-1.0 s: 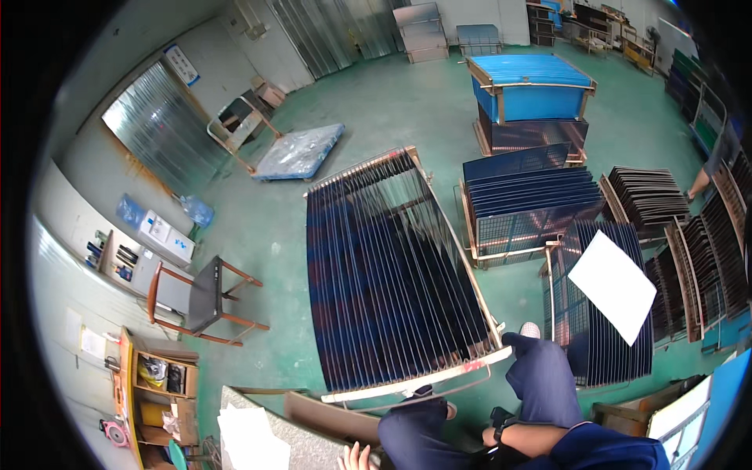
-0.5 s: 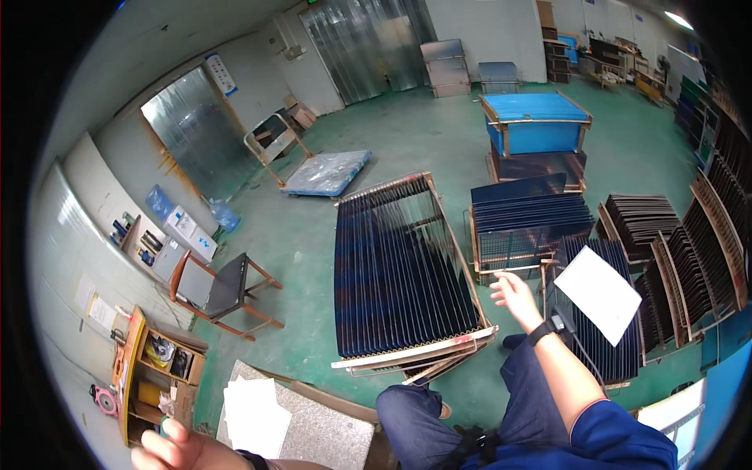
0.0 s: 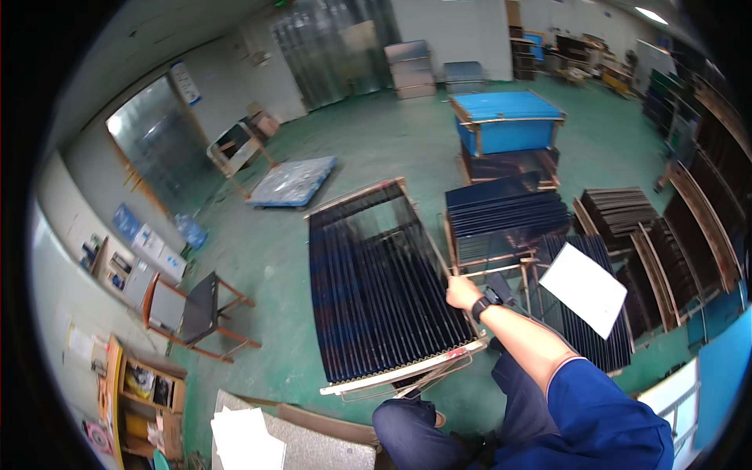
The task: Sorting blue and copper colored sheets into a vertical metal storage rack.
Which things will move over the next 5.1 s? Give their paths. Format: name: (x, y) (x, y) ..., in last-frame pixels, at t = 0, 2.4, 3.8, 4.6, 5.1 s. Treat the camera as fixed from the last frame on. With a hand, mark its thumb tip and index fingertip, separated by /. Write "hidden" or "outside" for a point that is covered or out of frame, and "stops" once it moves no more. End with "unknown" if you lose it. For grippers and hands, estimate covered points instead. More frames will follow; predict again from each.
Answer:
blue and copper patterned sheet: (432, 250) (706, 402) (707, 391) (711, 393) (707, 373)

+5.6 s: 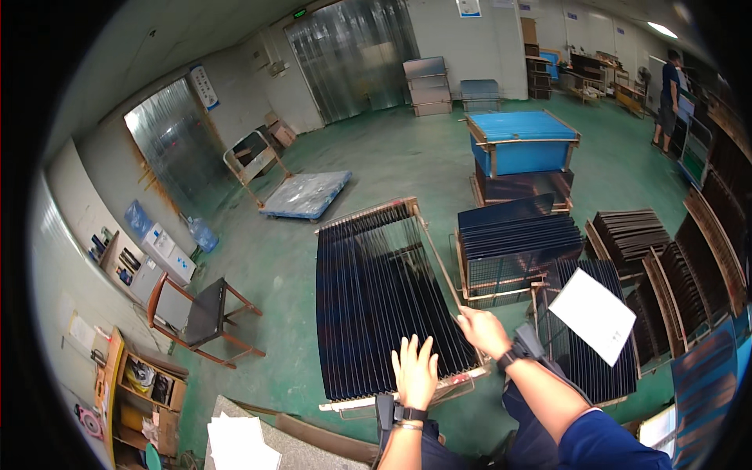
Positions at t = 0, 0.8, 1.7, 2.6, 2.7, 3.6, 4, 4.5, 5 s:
blue and copper patterned sheet: (444, 276) (458, 220) (463, 366) (475, 370) (475, 370) (512, 356) (521, 348) (507, 370) (499, 383)
left hand: (434, 357)/(428, 339) (409, 366)/(398, 347) (368, 442)/(359, 418) (385, 442)/(384, 432) (384, 440)/(382, 428) (319, 436)/(326, 426) (307, 435)/(315, 442) (282, 438)/(287, 434) (270, 427)/(270, 408)
right hand: (463, 319)/(464, 310) (513, 199)/(510, 213) (581, 331)/(575, 320) (585, 341)/(582, 340) (586, 340)/(583, 340) (657, 317)/(641, 310) (659, 317)/(636, 309) (648, 321)/(632, 325) (645, 319)/(641, 306)

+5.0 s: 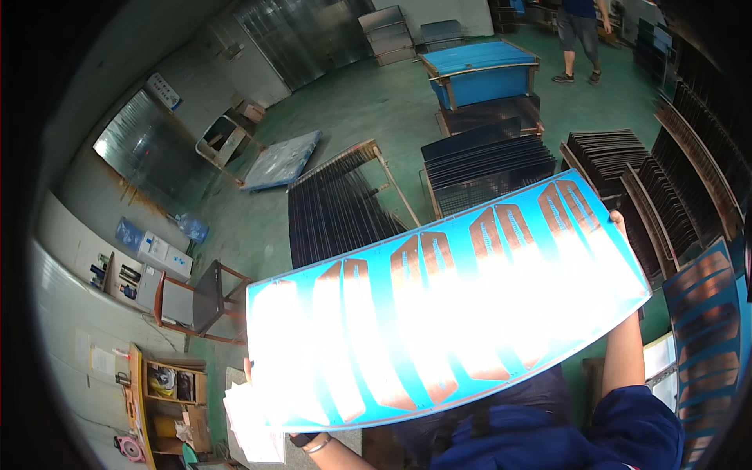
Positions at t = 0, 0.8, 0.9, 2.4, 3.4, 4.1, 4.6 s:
blue and copper patterned sheet: (447, 308) (320, 289) (323, 291) (431, 274) (479, 285) (500, 277) (496, 293)
left hand: (258, 378)/(257, 362) (338, 358)/(325, 335) (335, 359)/(324, 337) (347, 374)/(351, 356) (300, 385)/(306, 381) (295, 391)/(295, 380) (331, 384)/(319, 370)
right hand: (616, 238)/(609, 224) (522, 282)/(503, 278) (523, 280)/(504, 279) (585, 235)/(574, 222) (637, 249)/(617, 237) (625, 233)/(619, 222) (633, 235)/(619, 225)

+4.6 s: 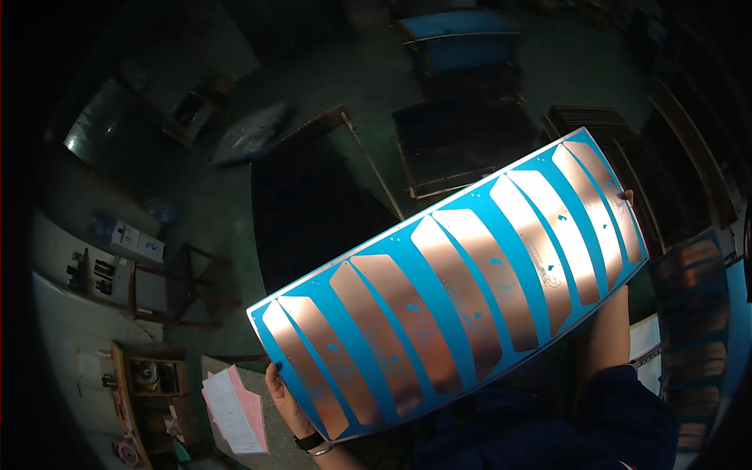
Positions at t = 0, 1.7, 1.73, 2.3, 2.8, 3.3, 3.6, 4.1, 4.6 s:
blue and copper patterned sheet: (458, 288) (317, 142) (318, 141) (345, 161) (353, 161) hidden hidden hidden hidden
blue and copper patterned sheet: hidden hidden hidden hidden (320, 158) (381, 200) (418, 191) (452, 252) (473, 252)
left hand: (286, 378)/(272, 362) (373, 207)/(369, 195) (375, 207)/(371, 195) (387, 213)/(368, 201) (315, 175)/(311, 166) (261, 286)/(293, 272) (316, 339)/(327, 311) (309, 354)/(310, 334) (297, 362)/(303, 351)
right hand: (625, 211)/(608, 197) (362, 132)/(345, 100) (360, 131)/(343, 100) (377, 176)/(371, 149) (425, 191)/(418, 171) (486, 181)/(469, 156) (509, 223)/(504, 194) (637, 223)/(628, 210) (629, 245)/(622, 230)

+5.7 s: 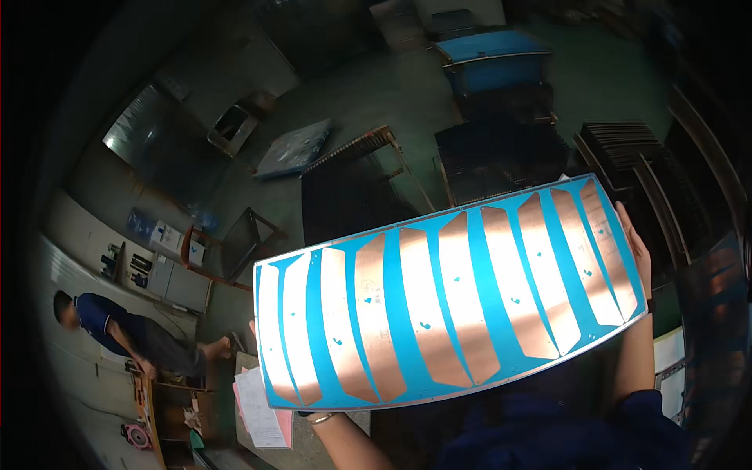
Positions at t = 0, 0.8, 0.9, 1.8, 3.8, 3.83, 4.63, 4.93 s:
blue and copper patterned sheet: (452, 300) (378, 277) (389, 278) (441, 242) (509, 250) (509, 253) (514, 300) (524, 295)
left hand: (280, 341)/(283, 323) (346, 336)/(344, 317) (349, 336)/(348, 317) (331, 351)/(361, 319) (308, 358)/(313, 352) (305, 358)/(312, 352) (360, 351)/(353, 333) (367, 344)/(363, 323)
right hand: (629, 227)/(614, 215) (543, 272)/(522, 267) (539, 281)/(522, 272) (522, 247)/(508, 228) (646, 232)/(634, 215) (646, 228)/(634, 213) (651, 229)/(640, 212) (653, 237)/(642, 221)

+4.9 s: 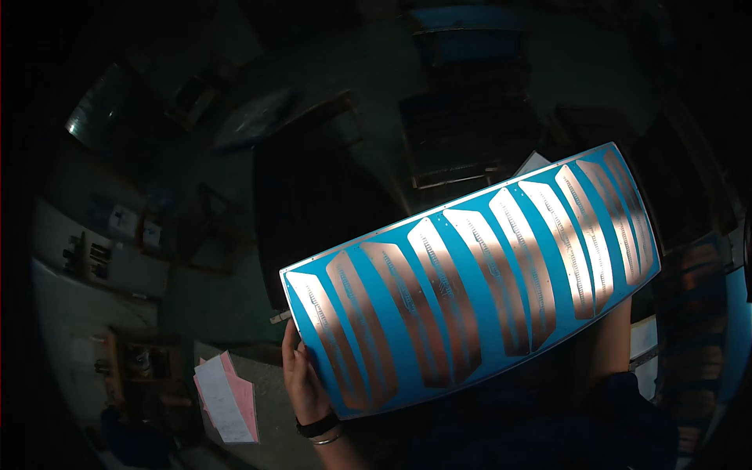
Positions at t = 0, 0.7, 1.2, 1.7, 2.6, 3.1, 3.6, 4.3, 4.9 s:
blue and copper patterned sheet: (476, 288) (473, 134) (365, 91) (373, 136) (366, 164) (376, 161) hidden hidden hidden
blue and copper patterned sheet: hidden hidden hidden hidden hidden (324, 147) (373, 177) (458, 225) (444, 227)
left hand: (295, 349)/(291, 322) (363, 306)/(361, 285) (320, 219)/(323, 210) (381, 198)/(373, 186) (382, 207)/(371, 200) (316, 161)/(315, 163) (248, 273)/(275, 255) (289, 325)/(293, 317) (229, 344)/(233, 338)
right hand: (628, 221)/(614, 202) (540, 263)/(528, 215) (416, 105)/(406, 71) (385, 118)/(367, 93) (374, 158)/(368, 138) (410, 177)/(404, 157) (475, 159)/(457, 140) (644, 207)/(633, 190) (640, 196)/(630, 179)

